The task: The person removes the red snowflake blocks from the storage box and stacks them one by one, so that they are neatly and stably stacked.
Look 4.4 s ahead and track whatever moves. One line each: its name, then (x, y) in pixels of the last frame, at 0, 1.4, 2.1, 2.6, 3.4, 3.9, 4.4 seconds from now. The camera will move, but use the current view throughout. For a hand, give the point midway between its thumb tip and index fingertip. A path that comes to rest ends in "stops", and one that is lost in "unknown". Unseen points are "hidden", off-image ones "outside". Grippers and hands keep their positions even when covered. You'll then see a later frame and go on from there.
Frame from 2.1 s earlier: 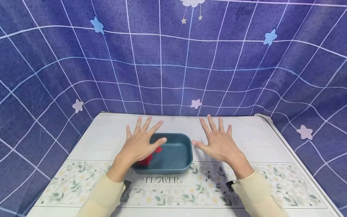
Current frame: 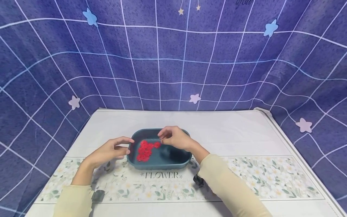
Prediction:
red snowflake block: (157, 145) (158, 145) (158, 145) (157, 145) (162, 142) (171, 135) (191, 132)
right hand: (156, 139) (155, 146) (154, 147) (154, 146) (159, 143) (169, 137) (189, 134)

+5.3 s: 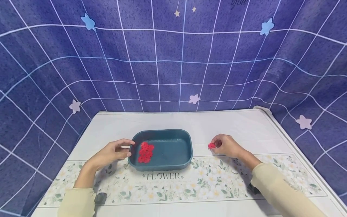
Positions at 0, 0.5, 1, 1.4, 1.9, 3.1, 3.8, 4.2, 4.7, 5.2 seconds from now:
right hand: (210, 148) (208, 148) (209, 148) (211, 148) (213, 148) (180, 129) (153, 138) (146, 147) (146, 153) (145, 155)

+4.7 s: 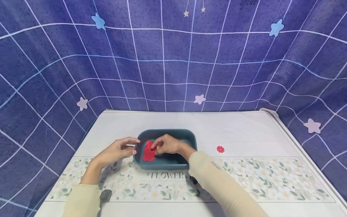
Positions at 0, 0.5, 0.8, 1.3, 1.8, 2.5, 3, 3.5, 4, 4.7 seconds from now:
red snowflake block: (152, 151) (152, 151) (154, 151) (154, 152) (154, 151) (157, 149) (161, 145) (171, 140) (186, 134) (209, 137)
right hand: (151, 152) (150, 154) (151, 154) (151, 154) (151, 154) (153, 151) (157, 147) (167, 141) (182, 136) (205, 139)

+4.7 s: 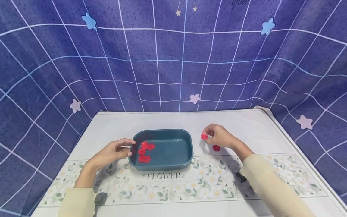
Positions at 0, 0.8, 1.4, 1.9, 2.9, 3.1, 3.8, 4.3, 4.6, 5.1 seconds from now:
red snowflake block: (204, 136) (216, 146) stops
right hand: (201, 138) (213, 148) (212, 149) (212, 148) (199, 133) (188, 131) (155, 136) (149, 141) (144, 144) (141, 151)

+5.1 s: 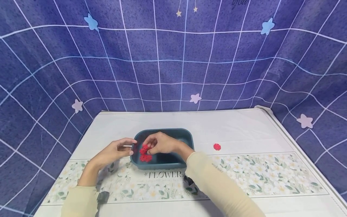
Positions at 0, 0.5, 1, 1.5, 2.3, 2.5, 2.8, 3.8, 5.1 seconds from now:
red snowflake block: (143, 159) (143, 159) (143, 159) (143, 157) (143, 157) (144, 156) (146, 154) (172, 136) (212, 140)
right hand: (142, 150) (139, 156) (140, 158) (139, 159) (140, 158) (141, 157) (143, 156) (169, 137) (208, 142)

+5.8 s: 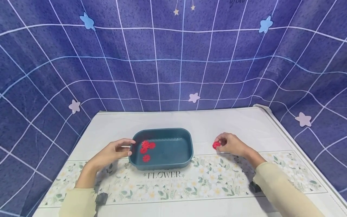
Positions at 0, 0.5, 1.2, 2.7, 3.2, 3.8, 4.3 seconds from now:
right hand: (213, 147) (213, 147) (212, 147) (184, 125) (166, 129) (150, 137) (143, 148)

